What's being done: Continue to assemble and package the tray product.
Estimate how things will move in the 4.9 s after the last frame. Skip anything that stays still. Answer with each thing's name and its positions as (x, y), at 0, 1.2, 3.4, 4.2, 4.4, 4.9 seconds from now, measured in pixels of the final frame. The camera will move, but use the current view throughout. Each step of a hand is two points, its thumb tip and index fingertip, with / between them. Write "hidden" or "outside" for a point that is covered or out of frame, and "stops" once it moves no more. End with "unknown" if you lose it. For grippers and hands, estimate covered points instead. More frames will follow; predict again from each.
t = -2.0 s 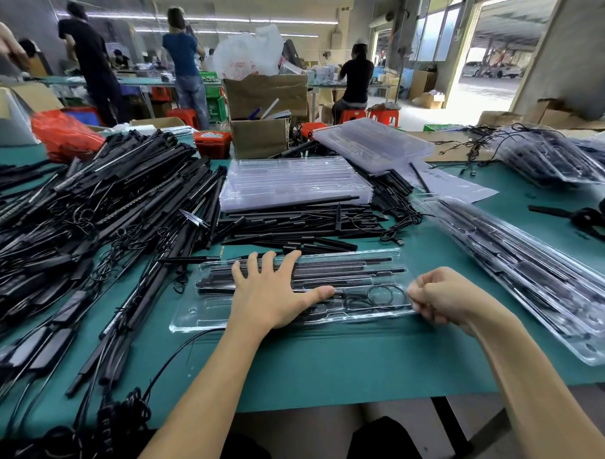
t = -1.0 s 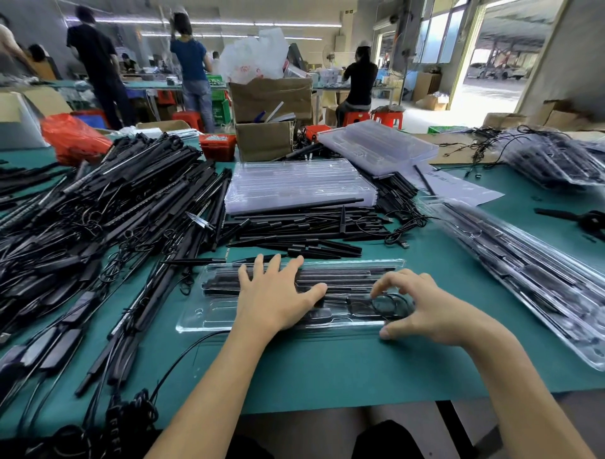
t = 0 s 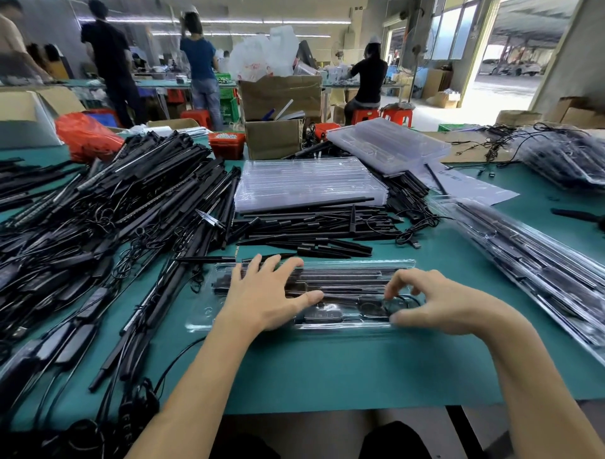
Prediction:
clear plastic tray filled with black parts: (310, 295) (337, 299) stops
thin black cable: (172, 365) (172, 365) (204, 287) (204, 263) (224, 303) (268, 333)
left hand: (320, 290)/(303, 261) (341, 319)/(318, 262) (218, 311)/(213, 292) (189, 214)/(191, 216) (260, 280)/(254, 281) (269, 339)/(250, 332)
right hand: (388, 317)/(385, 299) (329, 309)/(334, 263) (331, 305)/(342, 257) (334, 301)/(342, 259) (335, 299)/(343, 260) (331, 297)/(344, 255)

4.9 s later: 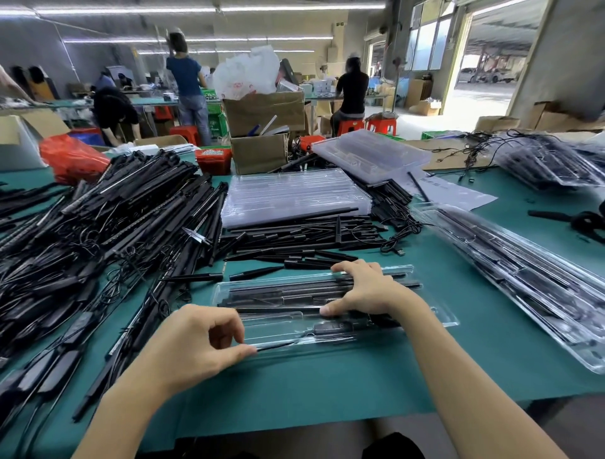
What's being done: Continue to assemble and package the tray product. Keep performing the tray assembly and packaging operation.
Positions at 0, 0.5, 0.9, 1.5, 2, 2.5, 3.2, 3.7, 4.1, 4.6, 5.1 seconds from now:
clear plastic tray filled with black parts: (323, 309) (324, 306) (324, 306) (326, 305) (327, 298) (329, 288) (323, 237) (347, 215) (396, 190) (432, 220) (498, 235)
thin black cable: (253, 349) (197, 340) (188, 339) (153, 274) (159, 266) (172, 267) hidden hidden (253, 191) (291, 191) (367, 182)
left hand: (256, 355)/(236, 350) (210, 358)/(194, 340) (195, 347)/(191, 336) (250, 362)/(254, 331) (240, 302)/(215, 271) (318, 285)/(318, 293) (280, 229)/(291, 239) (308, 214)/(316, 230) (189, 238)/(212, 245) (223, 243)/(231, 240) (243, 264)/(254, 266)
right hand: (318, 309)/(330, 266) (321, 306)/(330, 268) (321, 305)/(330, 267) (319, 306)/(331, 272) (319, 268)/(352, 268) (325, 251)/(357, 258) (357, 275)/(348, 266) (339, 228)/(311, 237) (406, 210)/(381, 209) (426, 229)/(412, 222) (478, 228)/(463, 217)

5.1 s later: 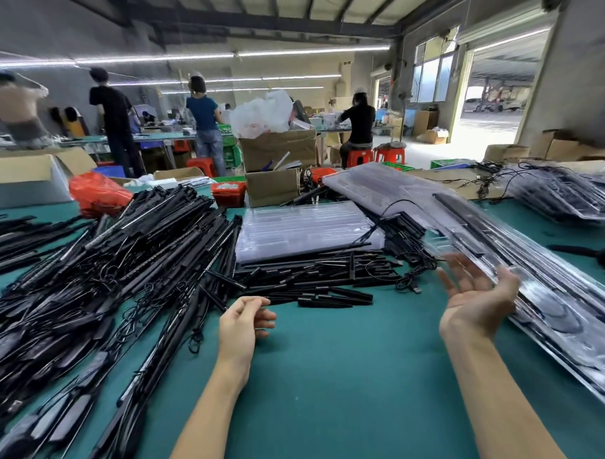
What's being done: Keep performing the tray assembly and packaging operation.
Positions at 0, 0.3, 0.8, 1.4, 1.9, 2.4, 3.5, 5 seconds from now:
clear plastic tray filled with black parts: (520, 279) (522, 288) (534, 295) (535, 289) stops
thin black cable: (380, 221) (419, 241) (424, 240) (424, 242) (428, 240) stops
left hand: (256, 303)/(268, 305) (261, 303)/(272, 308) (263, 304)/(274, 310) (266, 305)/(275, 313) (265, 305)/(275, 313) (264, 306)/(274, 313) (260, 307)/(268, 311) (198, 310)/(189, 287)
right hand: (497, 270)/(481, 257) (510, 288)/(505, 282) (521, 291)/(505, 297) (534, 291)/(513, 301) (402, 265)/(400, 288) (328, 302)/(341, 327) stops

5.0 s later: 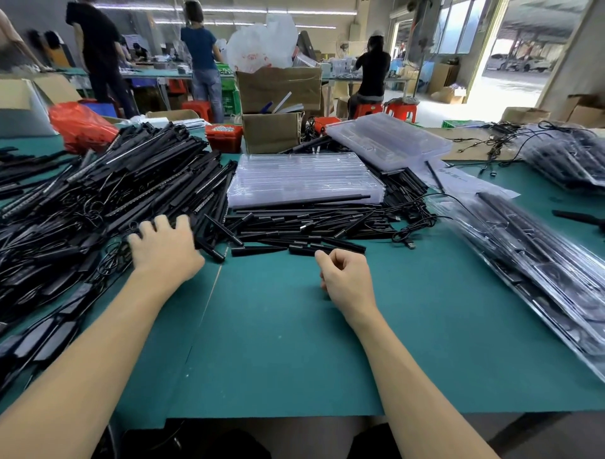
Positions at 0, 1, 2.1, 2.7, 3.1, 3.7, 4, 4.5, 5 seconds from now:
empty clear plastic clamshell tray: (305, 177) (309, 177) (332, 168) (281, 121) (397, 280) (380, 337) (370, 341) (355, 336) (342, 339)
left hand: (186, 251)/(177, 227) (258, 198)/(252, 194) (256, 178)/(260, 188) (232, 286)/(232, 289) (235, 345)/(235, 354) (267, 420)/(258, 395) (327, 331)/(301, 320) (323, 281)/(311, 249) (307, 284)/(297, 255)
right hand: (318, 252)/(333, 277) (314, 254)/(326, 276) (308, 251)/(326, 276) (404, 238)/(364, 234) (403, 238)/(366, 233) (413, 248)/(368, 232) (406, 245)/(366, 238) (396, 239)/(360, 235) (399, 248)/(366, 238)

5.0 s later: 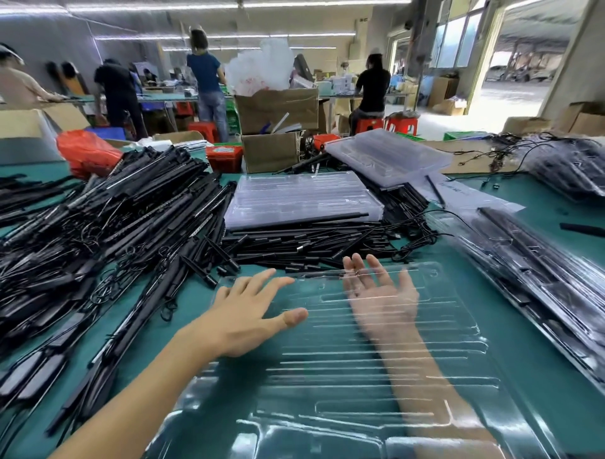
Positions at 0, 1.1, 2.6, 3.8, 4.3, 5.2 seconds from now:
empty clear plastic clamshell tray: (340, 369) (324, 378) (303, 368) (307, 358) stops
long black rod: hidden hidden hidden hidden (313, 229) (299, 199)
left hand: (300, 311)/(293, 278) (285, 302)/(272, 283) (281, 296)/(271, 276) (266, 233)/(268, 237) (267, 232)/(268, 234) (251, 213)/(247, 215)
right hand: (399, 268)/(364, 259) (391, 262)/(399, 266) (346, 275)/(357, 274) (352, 267)/(355, 267) stops

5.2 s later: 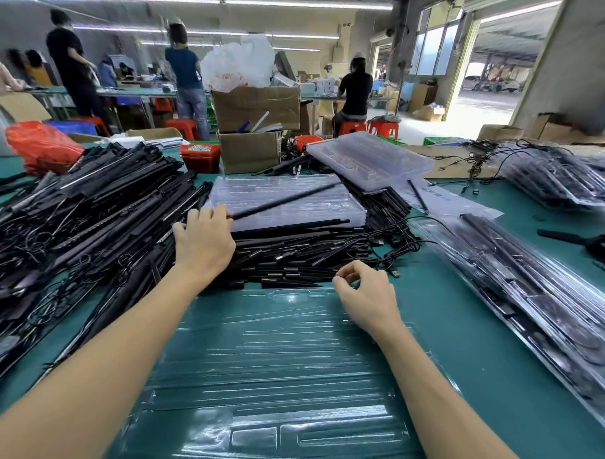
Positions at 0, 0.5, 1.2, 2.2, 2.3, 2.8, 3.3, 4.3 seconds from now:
empty clear plastic clamshell tray: (284, 379) (281, 382) (295, 385) (299, 386) (299, 385) stops
long black rod: (279, 203) (317, 311) (296, 328) (304, 371) (303, 372) (288, 369) stops
short black tube: hidden hidden hidden hidden hidden hidden (255, 257) (353, 414)
left hand: (225, 218)/(221, 220) (250, 318)/(231, 317) (234, 349)/(228, 337) (242, 377)/(230, 365) (243, 381)/(230, 372) (240, 274)/(247, 278) (245, 265)/(251, 247) (370, 423)/(371, 394)
right hand: (338, 276)/(336, 281) (345, 265)/(340, 271) (368, 272)/(378, 289) (370, 280)/(373, 287) (369, 280)/(372, 287) (369, 273)/(368, 281) (375, 276)/(375, 286) (369, 276)/(372, 287)

